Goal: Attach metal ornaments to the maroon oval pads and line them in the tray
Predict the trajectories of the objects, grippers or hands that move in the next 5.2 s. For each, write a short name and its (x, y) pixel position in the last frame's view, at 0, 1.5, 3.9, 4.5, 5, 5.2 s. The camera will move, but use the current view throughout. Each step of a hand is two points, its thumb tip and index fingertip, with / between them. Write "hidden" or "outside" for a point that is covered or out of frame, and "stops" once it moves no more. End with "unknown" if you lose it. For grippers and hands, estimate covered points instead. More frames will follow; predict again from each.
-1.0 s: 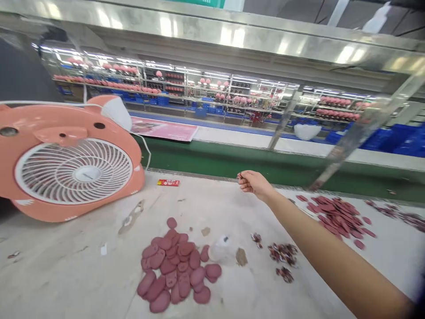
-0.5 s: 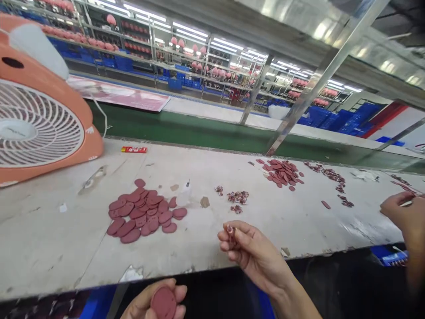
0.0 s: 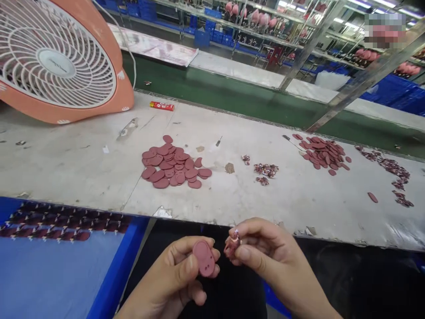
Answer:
maroon oval pad: hidden (204, 252) (183, 252) (192, 244) stops
small figurine ornament: (232, 245) (212, 248) (190, 251) (197, 244) (194, 245) (192, 245)
right hand: (235, 254)/(234, 239) (216, 255)/(213, 252) (200, 258)/(192, 263) (204, 248)/(197, 252) stops

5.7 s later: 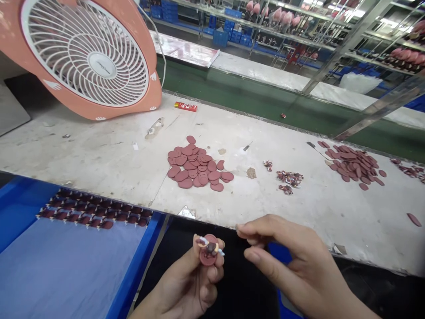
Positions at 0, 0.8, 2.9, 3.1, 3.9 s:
maroon oval pad: (209, 251) (203, 259) (114, 232) (115, 231) (75, 227)
small figurine ornament: (211, 248) (216, 248) (113, 233) (114, 232) (75, 228)
left hand: (204, 237)/(217, 245) (210, 263)/(203, 248) (114, 234)/(110, 233) (114, 233)/(110, 233) (83, 227)/(67, 221)
right hand: (246, 254)/(240, 236) (221, 260)/(219, 246) unknown

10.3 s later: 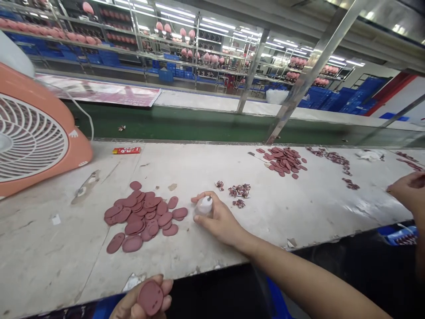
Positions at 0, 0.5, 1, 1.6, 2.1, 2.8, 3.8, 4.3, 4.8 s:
maroon oval pad: hidden hidden hidden outside outside (176, 318) outside outside outside
small figurine ornament: (220, 185) (228, 198) (240, 217) (186, 308) (178, 318) (177, 315) outside outside outside
right hand: (195, 220)/(196, 201) (218, 192)/(214, 187) (237, 219)/(239, 214) (193, 316)/(180, 313) outside outside outside outside unknown

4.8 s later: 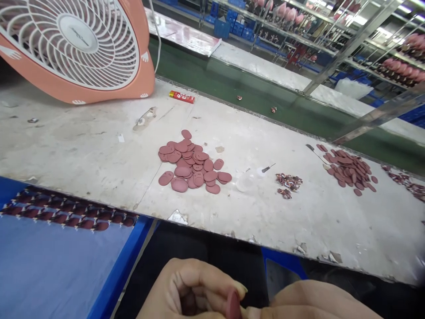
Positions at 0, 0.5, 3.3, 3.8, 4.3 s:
maroon oval pad: (221, 271) (219, 273) (95, 233) (80, 232) (83, 236)
small figurine ornament: (232, 287) (231, 299) hidden (80, 234) (83, 237)

